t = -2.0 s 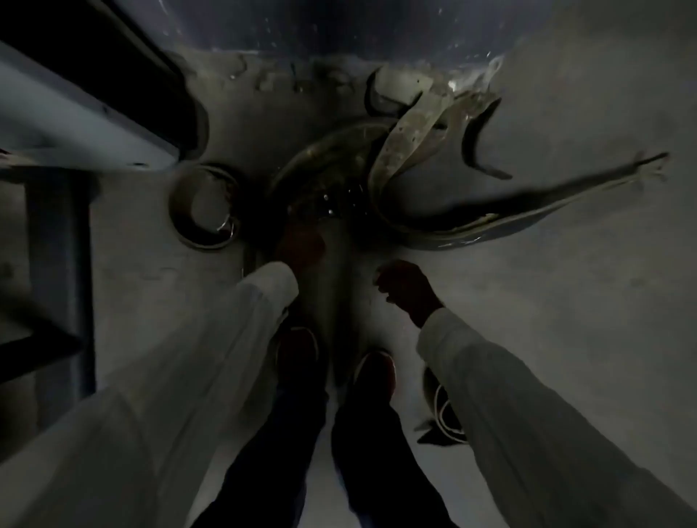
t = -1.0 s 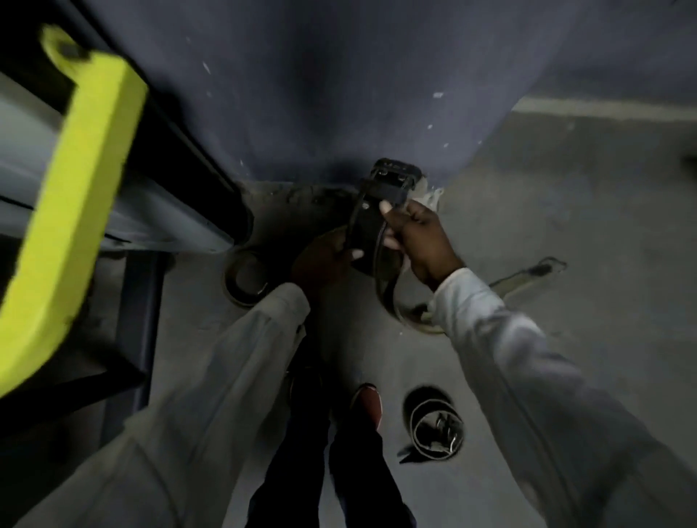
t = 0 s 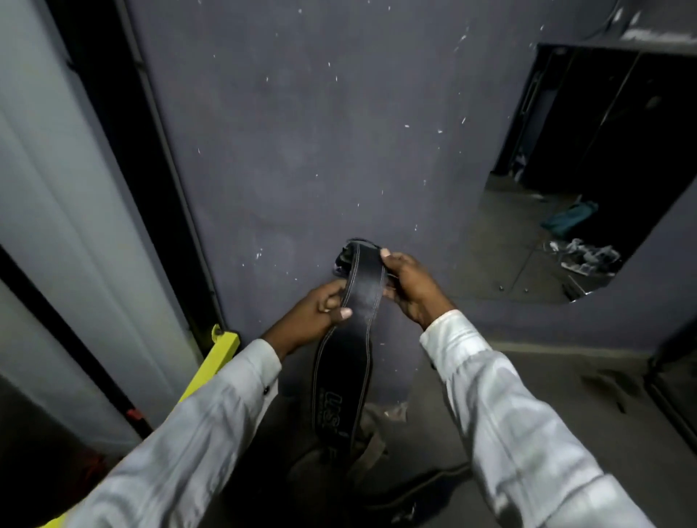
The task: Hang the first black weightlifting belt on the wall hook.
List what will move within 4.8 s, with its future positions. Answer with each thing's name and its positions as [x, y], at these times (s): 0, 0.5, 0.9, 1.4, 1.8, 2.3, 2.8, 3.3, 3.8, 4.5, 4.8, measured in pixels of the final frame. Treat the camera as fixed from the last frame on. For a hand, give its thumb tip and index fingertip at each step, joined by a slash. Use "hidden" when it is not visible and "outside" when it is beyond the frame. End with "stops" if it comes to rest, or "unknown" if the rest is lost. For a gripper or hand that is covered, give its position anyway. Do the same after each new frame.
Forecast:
black USI weightlifting belt: [342, 376] [332, 345] [340, 316] [346, 313] [350, 302] [356, 276] [342, 263] [350, 246] [335, 261] [351, 270] [358, 281]
left hand: [351, 311]/[361, 291] [342, 232]/[343, 194] [341, 149]/[340, 122] [330, 86]/[325, 63] [322, 79]/[307, 34] [324, 29]/outside [311, 2]/outside outside outside [364, 196]/[374, 163] [364, 228]/[372, 197]
right hand: [379, 253]/[377, 256] [372, 190]/[370, 193] [361, 143]/[367, 116] [346, 157]/[351, 133] [343, 169]/[363, 107] [357, 167]/[357, 161] [346, 216]/[346, 189] [354, 235]/[358, 206] [342, 245]/[337, 240] outside outside

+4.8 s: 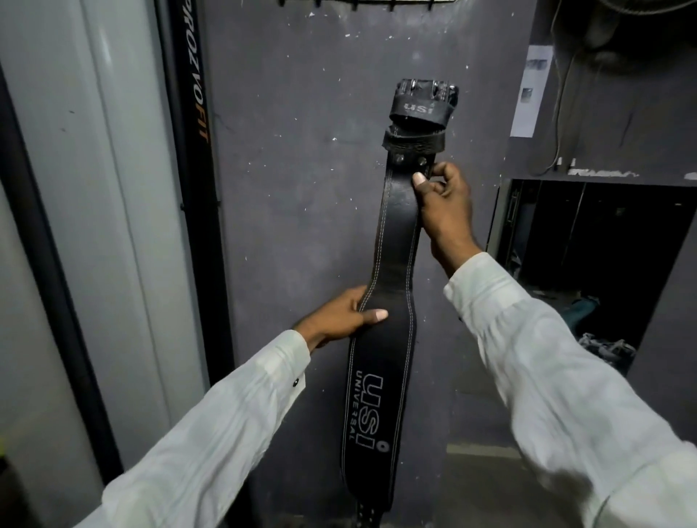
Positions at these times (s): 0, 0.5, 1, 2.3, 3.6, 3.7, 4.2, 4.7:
black USI weightlifting belt: [381, 359] [367, 360] [380, 357] [367, 400] [378, 374] [381, 357] [409, 244] [417, 214]
left hand: [386, 315]/[390, 293] [371, 334]/[372, 305] [361, 387]/[364, 380] [386, 214]/[384, 199] [381, 183]/[365, 154] [383, 165]/[366, 134] [409, 50]/[403, 17] [423, 3]/outside
right hand: [414, 175]/[421, 177] [422, 177]/[427, 171] [418, 174]/[425, 173] [413, 206]/[404, 196] [401, 199]/[422, 166] [406, 184]/[424, 151] [432, 64]/[463, 21] [442, 18]/outside

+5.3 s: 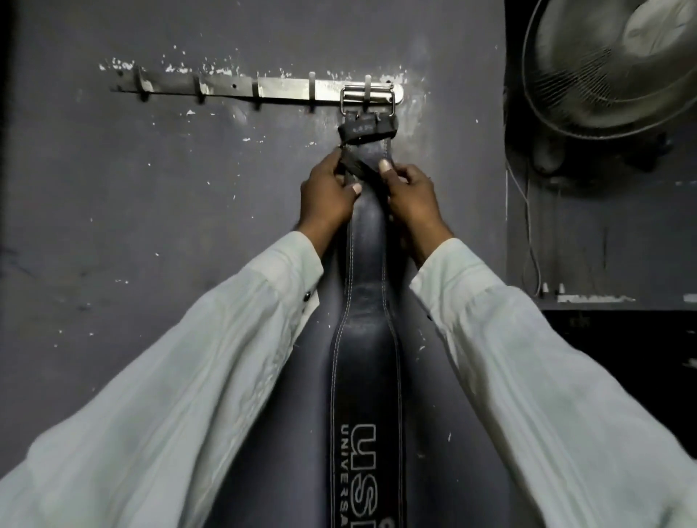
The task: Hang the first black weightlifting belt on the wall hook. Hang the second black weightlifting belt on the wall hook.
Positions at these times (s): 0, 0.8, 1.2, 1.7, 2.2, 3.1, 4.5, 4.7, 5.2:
black USI weightlifting belt: [366, 386] [365, 452] [362, 500] hidden outside hidden hidden hidden hidden
left hand: [361, 188]/[355, 160] [360, 346]/[350, 311] [364, 391]/[346, 373] [365, 483]/[357, 462] [370, 526]/[362, 503] outside unknown
right hand: [375, 170]/[376, 178] [370, 351]/[377, 343] [375, 402]/[384, 389] [375, 481]/[379, 454] outside/[396, 519] outside unknown

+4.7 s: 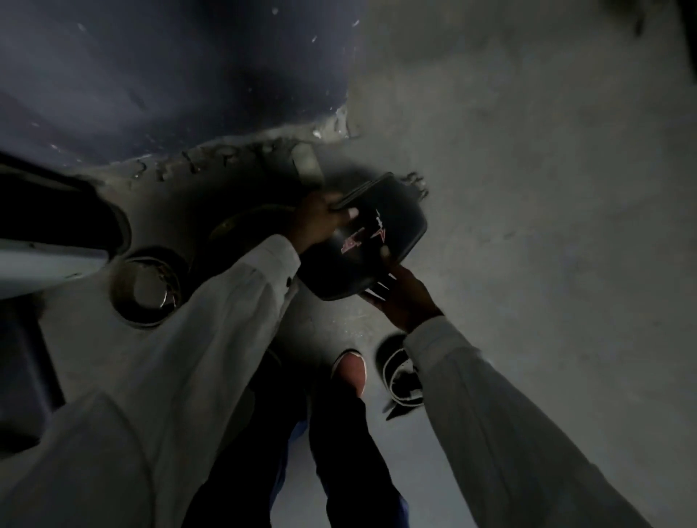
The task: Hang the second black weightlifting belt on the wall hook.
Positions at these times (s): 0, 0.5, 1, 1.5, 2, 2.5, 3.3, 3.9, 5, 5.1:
black weightlifting belt with red logo: [362, 240] [331, 292] hidden hidden hidden hidden hidden hidden hidden hidden
left hand: [359, 215]/[352, 218] [382, 143]/[387, 128] unknown
right hand: [379, 252]/[374, 252] [460, 208]/[410, 221] unknown

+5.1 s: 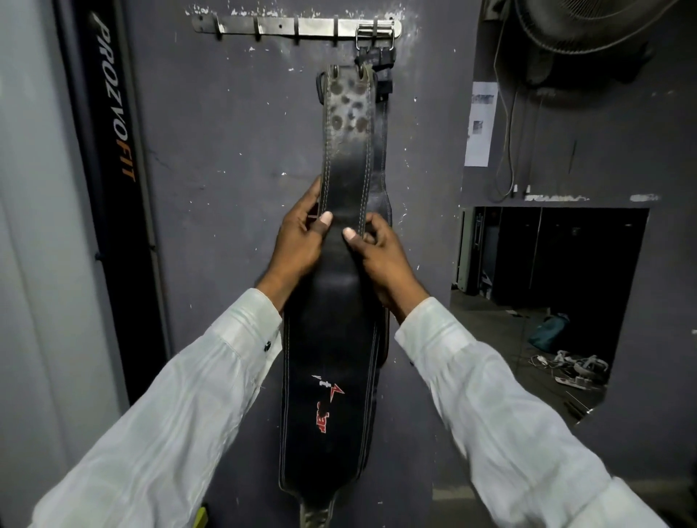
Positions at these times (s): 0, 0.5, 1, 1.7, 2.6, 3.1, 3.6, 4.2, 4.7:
black weightlifting belt with red logo: [331, 354] [330, 359] [320, 344] [308, 338] [307, 426] [312, 401] [334, 303] [327, 246] [329, 255]
left hand: [331, 218]/[325, 178] [315, 298]/[312, 268] [296, 326]/[296, 295] [285, 382]/[283, 350] [286, 217]/[288, 221] [280, 193]/[273, 171] [320, 105]/[312, 79] [325, 43]/[329, 43] [328, 116]/[328, 95]
right hand: [345, 234]/[345, 223] [342, 232]/[345, 224] [334, 219]/[339, 208] [313, 212]/[318, 201] [314, 229]/[315, 218] [300, 225]/[312, 169] [338, 139]/[352, 96] [343, 60]/[344, 48] [339, 128]/[345, 102]

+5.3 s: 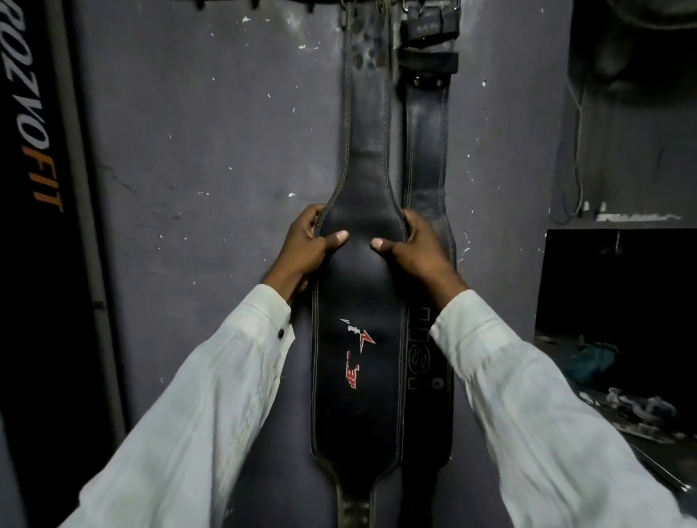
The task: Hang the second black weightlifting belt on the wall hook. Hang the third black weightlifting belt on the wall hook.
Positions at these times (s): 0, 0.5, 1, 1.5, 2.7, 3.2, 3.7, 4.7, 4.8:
black weightlifting belt with red logo: [358, 305] [364, 297] [368, 296] [368, 294] outside stops
left hand: [345, 237]/[338, 215] [343, 311]/[338, 284] [348, 366]/[339, 334] [347, 416]/[339, 391] outside outside outside outside outside
right hand: [373, 247]/[384, 222] [370, 320]/[383, 293] [377, 375]/[388, 349] [373, 439]/[384, 422] outside outside outside outside outside

